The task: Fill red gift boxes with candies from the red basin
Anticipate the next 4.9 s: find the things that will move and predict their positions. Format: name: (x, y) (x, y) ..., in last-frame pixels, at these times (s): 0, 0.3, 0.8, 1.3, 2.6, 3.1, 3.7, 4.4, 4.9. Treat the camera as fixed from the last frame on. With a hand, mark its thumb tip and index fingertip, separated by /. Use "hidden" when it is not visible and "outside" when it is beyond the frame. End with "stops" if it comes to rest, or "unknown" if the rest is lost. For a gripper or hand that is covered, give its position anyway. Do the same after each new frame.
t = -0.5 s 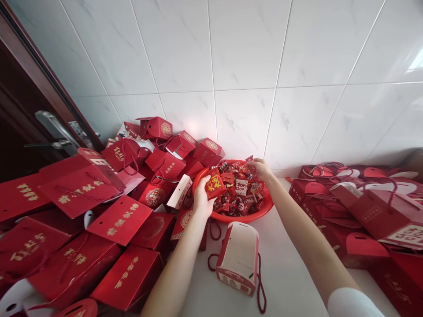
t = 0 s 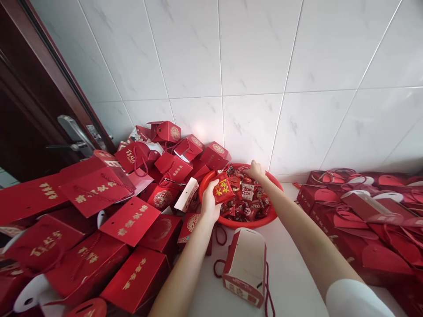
red snack packet with yellow characters: (222, 188) (222, 188) (229, 191) (231, 201) (227, 205) (260, 227) (251, 240) (256, 272) hidden
small red wrapped candy: (248, 169) (247, 168) (268, 173) (258, 251) (248, 285) (248, 285) hidden hidden hidden
right hand: (242, 172)/(245, 166) (242, 164)/(244, 168) (260, 167)/(261, 166) (243, 239)/(239, 231) (244, 259)/(241, 234) (262, 222)/(265, 211) (259, 241)/(272, 235) (268, 250)/(261, 250) (276, 270)/(257, 244)

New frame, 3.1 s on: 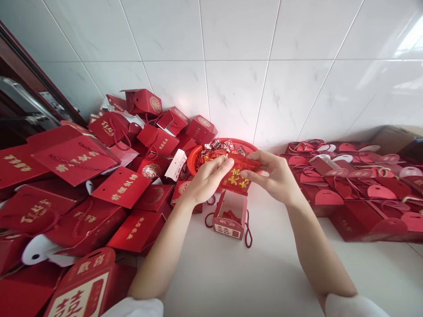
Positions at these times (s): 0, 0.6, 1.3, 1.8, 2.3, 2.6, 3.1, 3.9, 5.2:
red gift box with cream label and cord handles: (231, 217) (231, 217) (234, 218) (235, 218) (237, 216) (239, 215) (240, 212) (241, 214) (245, 217)
red snack packet with yellow characters: (238, 176) (232, 191) (236, 214) hidden hidden hidden hidden hidden hidden
left hand: (234, 160)/(229, 172) (222, 198)/(220, 196) (222, 200)/(221, 201) (235, 209)/(239, 200) (243, 211)/(241, 203) (244, 228)/(242, 218) (239, 217)/(233, 202) (238, 208)/(238, 203) (255, 200)/(254, 184)
right hand: (240, 171)/(243, 166) (238, 190)/(248, 184) (246, 199)/(241, 199) (250, 208)/(238, 195) (250, 212)/(246, 196) (250, 215)/(245, 207) (255, 207)/(250, 199) (255, 200)/(254, 195) (249, 205)/(247, 205)

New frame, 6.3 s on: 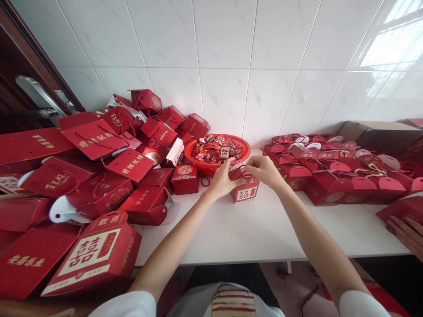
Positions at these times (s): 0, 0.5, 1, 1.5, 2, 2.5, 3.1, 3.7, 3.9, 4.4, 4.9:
red gift box with cream label and cord handles: (244, 186) (243, 187) (243, 187) (251, 189) (313, 199) (303, 191) (302, 187) (306, 189) stops
left hand: (245, 181)/(238, 161) (246, 181)/(243, 169) (246, 181)/(239, 182) (248, 183)/(246, 170) (255, 203)/(251, 216) (247, 208)/(246, 220) (216, 204)/(214, 215) (208, 206)/(207, 216) (201, 204)/(201, 213) (192, 206)/(192, 214) (198, 218)/(200, 225)
right hand: (245, 167)/(249, 171) (246, 170)/(249, 173) (241, 167)/(247, 167) (253, 167)/(255, 163) (318, 168)/(321, 166) (300, 175)/(303, 170) (297, 178)/(308, 170) (301, 194)/(302, 193) (283, 194)/(282, 196) (198, 186)/(196, 177) (173, 192)/(178, 196)

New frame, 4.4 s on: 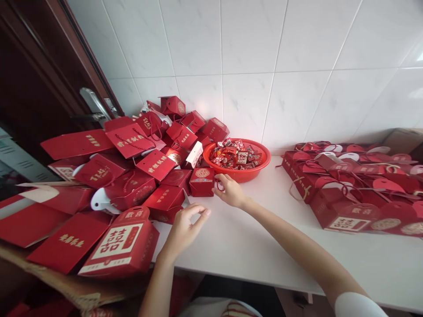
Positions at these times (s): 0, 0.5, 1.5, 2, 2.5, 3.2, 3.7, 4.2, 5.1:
red gift box with round gold emblem: (166, 202) (168, 201) (240, 207) (243, 211) (243, 208) (251, 217) (247, 205) (243, 197) (241, 194)
white snack packet with red print: (243, 158) (243, 158) (243, 158) (243, 158) (243, 158) (243, 158) (243, 158) (243, 158) (242, 148)
left hand: (209, 210)/(208, 218) (213, 224)/(215, 230) (231, 199)/(241, 204) (230, 205)/(225, 220) (233, 202)/(241, 208) (238, 214)/(247, 224) (242, 216)/(239, 181) (242, 208)/(232, 178) (226, 187)/(225, 177)
right hand: (214, 189)/(213, 180) (191, 193)/(195, 198) (253, 184)/(260, 191) (249, 182)/(249, 187) (249, 198)/(241, 199) (251, 214)/(244, 193) (260, 229)/(258, 185) (256, 213)/(253, 179) unknown

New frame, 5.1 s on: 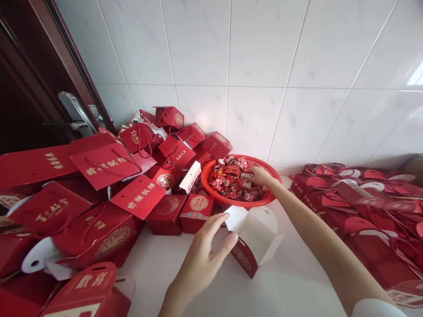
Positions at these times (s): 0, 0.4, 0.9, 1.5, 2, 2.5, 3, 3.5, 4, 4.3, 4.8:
white snack packet with red print: (251, 173) (250, 167) (242, 212) (224, 209) stops
small red and white wrapped candy: hidden hidden hidden hidden hidden hidden hidden (246, 177) (251, 172) (251, 169) (249, 170)
left hand: (232, 235)/(231, 215) (226, 225)/(225, 212) (233, 196)/(230, 206) (218, 196)/(217, 192) (216, 197)/(216, 194) (217, 198)/(219, 196) stops

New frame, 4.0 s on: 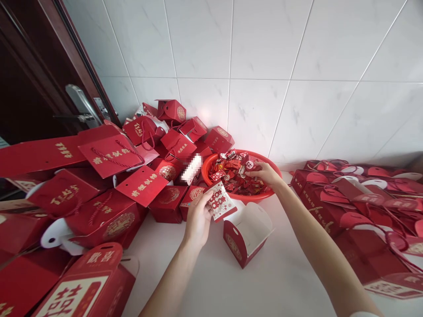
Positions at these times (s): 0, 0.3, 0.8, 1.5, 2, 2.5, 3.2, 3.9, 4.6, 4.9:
small red and white wrapped candy: (251, 166) (251, 163) (248, 164) (247, 165) (252, 165) (230, 179) (217, 186) (222, 188) stops
right hand: (243, 174)/(248, 170) (243, 171)/(248, 169) (244, 174)/(248, 169) (246, 173)/(248, 166) (252, 166)/(253, 158) (230, 183)/(231, 170) (252, 183)/(245, 178) (239, 186)/(236, 184) (243, 173)/(244, 173) (245, 171)/(245, 173)

